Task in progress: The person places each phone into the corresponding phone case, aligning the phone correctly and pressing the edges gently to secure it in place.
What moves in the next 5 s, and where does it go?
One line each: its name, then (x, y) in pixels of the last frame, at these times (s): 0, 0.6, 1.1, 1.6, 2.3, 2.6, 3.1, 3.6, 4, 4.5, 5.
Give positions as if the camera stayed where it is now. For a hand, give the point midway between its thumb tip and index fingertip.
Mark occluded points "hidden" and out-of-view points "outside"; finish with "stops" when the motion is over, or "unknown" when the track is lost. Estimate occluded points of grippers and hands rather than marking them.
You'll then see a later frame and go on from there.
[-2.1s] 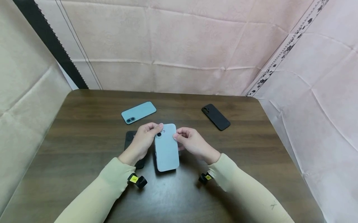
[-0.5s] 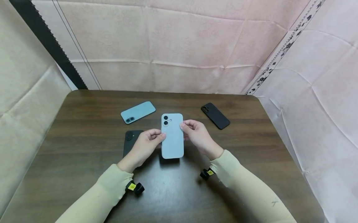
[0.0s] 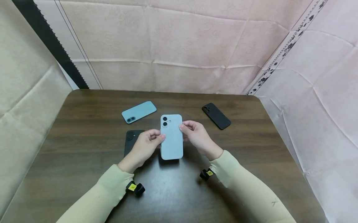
phone in pale blue case: (172, 137) (169, 135) (171, 132) (170, 132) (175, 127) (176, 128) (176, 128) (175, 128) (172, 131) (171, 132) (174, 129)
left hand: (164, 136) (161, 133) (165, 138) (164, 139) (167, 142) (167, 142) (167, 143) (167, 143) (166, 135) (164, 137) (169, 141)
right hand: (178, 126) (175, 125) (177, 124) (176, 124) (183, 120) (182, 120) (182, 120) (182, 120) (179, 122) (178, 123) (180, 122)

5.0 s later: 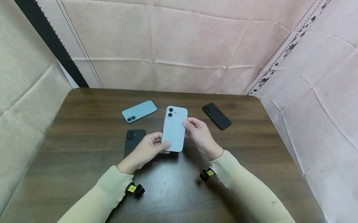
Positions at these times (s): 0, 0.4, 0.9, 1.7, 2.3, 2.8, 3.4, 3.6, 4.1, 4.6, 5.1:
phone in pale blue case: (175, 129) (174, 128) (170, 125) (168, 124) (165, 128) (166, 131) (166, 136) (167, 141) (168, 147) stops
left hand: (169, 141) (168, 140) (166, 137) (163, 134) (156, 127) (156, 126) (157, 131) (158, 137) (161, 144) (164, 148) (163, 146)
right hand: (181, 122) (181, 121) (174, 130) (172, 134) (171, 138) (171, 140) (177, 134) (183, 128) (194, 121) (197, 120) (197, 125)

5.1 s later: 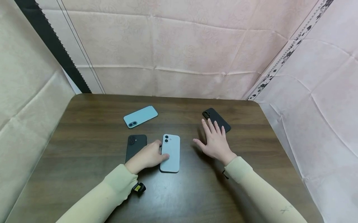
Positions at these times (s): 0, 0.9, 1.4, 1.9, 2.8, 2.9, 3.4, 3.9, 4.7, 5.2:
teal phone: (141, 117) (141, 117) (141, 117) (141, 116) (141, 116) (141, 116) (141, 115) (141, 115) (164, 124) (170, 135)
left hand: (163, 151) (151, 134) (132, 120) (130, 119) (132, 119) (132, 119) (131, 118) (131, 117) (150, 124) (157, 133)

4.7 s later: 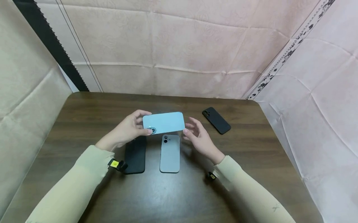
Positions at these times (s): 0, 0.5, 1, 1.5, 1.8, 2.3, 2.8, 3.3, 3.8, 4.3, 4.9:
teal phone: (164, 123) (170, 134) (170, 139) (172, 143) (172, 143) (171, 139) (171, 133) (169, 135) (167, 134) (170, 138) (171, 137)
left hand: (150, 123) (157, 132) (158, 136) (158, 134) (158, 129) (157, 126) (160, 130) (158, 128) (158, 125) (160, 127) (164, 132)
right hand: (186, 124) (185, 123) (182, 131) (183, 140) (182, 146) (183, 142) (182, 138) (178, 141) (176, 142) (178, 138) (178, 138)

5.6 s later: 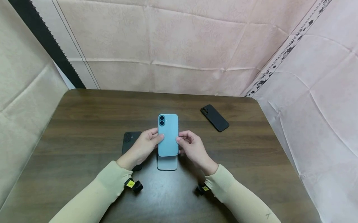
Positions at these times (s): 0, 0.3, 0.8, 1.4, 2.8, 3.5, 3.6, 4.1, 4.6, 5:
black phone case: (215, 118) (215, 118) (215, 118) (215, 118) (215, 117) (217, 117) (217, 117) (218, 117) (216, 117) (200, 117)
left hand: (164, 132) (163, 131) (162, 132) (162, 133) (159, 132) (159, 131) (159, 131) (156, 129) stops
right hand: (176, 137) (176, 137) (194, 122) (215, 116) (217, 117) (220, 114) (220, 114) (222, 113) (220, 115) (205, 115)

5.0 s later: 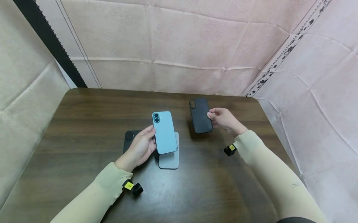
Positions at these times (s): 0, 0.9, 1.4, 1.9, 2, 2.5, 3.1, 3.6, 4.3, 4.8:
black phone case: (201, 116) (177, 129) (173, 131) (170, 133) (170, 133) (168, 133) (167, 134) (167, 134) (170, 139) (172, 138)
left hand: (155, 126) (156, 125) (158, 125) (159, 127) (159, 127) (164, 130) (162, 130) (163, 130) (166, 134) (168, 136)
right hand: (206, 114) (182, 128) (179, 131) (177, 133) (176, 133) (175, 134) (174, 135) (175, 134) (177, 123) (179, 121)

